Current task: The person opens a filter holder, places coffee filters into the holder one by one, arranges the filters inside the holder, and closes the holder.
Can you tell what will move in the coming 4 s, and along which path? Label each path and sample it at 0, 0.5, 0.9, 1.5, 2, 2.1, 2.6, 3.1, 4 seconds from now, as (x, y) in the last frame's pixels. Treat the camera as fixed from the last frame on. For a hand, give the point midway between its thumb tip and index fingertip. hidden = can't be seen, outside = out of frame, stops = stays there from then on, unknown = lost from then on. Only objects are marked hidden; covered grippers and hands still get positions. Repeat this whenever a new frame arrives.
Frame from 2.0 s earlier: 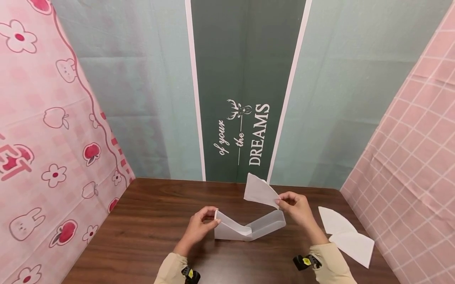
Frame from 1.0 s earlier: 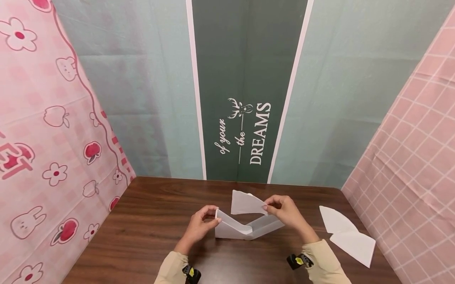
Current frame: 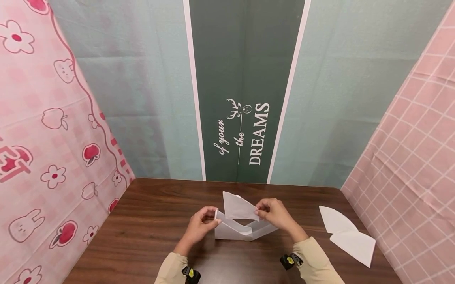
white paper coffee filter: (237, 207) (233, 212) (231, 212) (229, 216) (229, 219) (228, 219) (228, 222) stops
right hand: (260, 215) (256, 217) (254, 217) (251, 222) (249, 223) (249, 224) (248, 226) stops

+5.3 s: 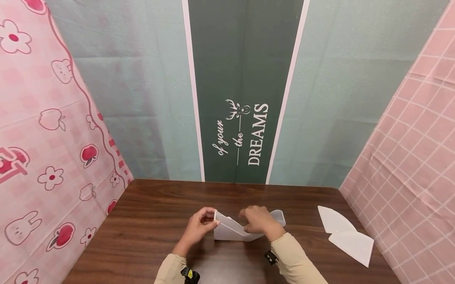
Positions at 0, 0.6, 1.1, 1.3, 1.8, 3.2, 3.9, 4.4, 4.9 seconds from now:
right hand: (247, 226) (250, 223) (262, 219) (264, 218) (272, 215) (291, 212) (302, 219) (314, 227) (323, 228)

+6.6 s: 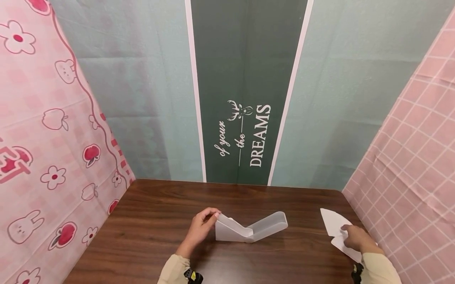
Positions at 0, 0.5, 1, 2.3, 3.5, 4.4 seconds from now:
white paper coffee filter: hidden hidden hidden (341, 248) (331, 230) (328, 221)

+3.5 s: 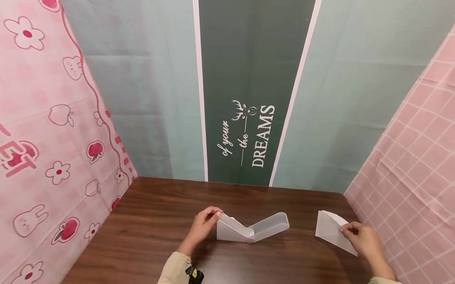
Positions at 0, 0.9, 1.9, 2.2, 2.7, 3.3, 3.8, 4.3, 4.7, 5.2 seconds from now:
white paper coffee filter: (333, 232) (330, 223) (319, 213) (315, 212) (308, 208) (300, 204) (288, 201) (278, 201) (269, 202) (260, 206)
right hand: (351, 232) (349, 226) (342, 216) (337, 214) (330, 211) (321, 206) (308, 204) (298, 203) (289, 204) (278, 208)

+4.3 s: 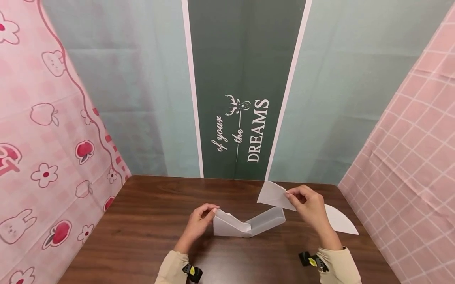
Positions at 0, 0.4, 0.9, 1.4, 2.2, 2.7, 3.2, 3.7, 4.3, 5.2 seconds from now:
white paper coffee filter: (274, 196) (266, 197) (256, 202) (248, 207) (238, 211) (233, 213) (231, 215) (230, 218) (228, 220) (227, 222)
right hand: (294, 198) (285, 199) (274, 203) (266, 208) (254, 212) (248, 212) (246, 215) (244, 217) (244, 220) (241, 222)

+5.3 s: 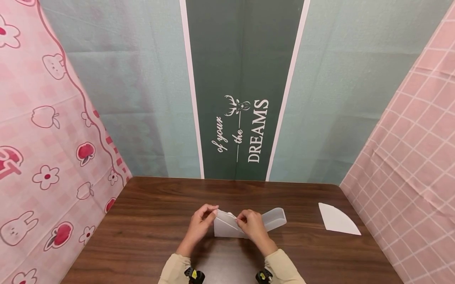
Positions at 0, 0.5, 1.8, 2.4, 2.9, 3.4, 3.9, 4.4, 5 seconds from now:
right hand: (242, 223) (241, 223) (257, 222) (270, 215) (282, 211) (292, 211) (305, 212) (315, 215) (323, 218)

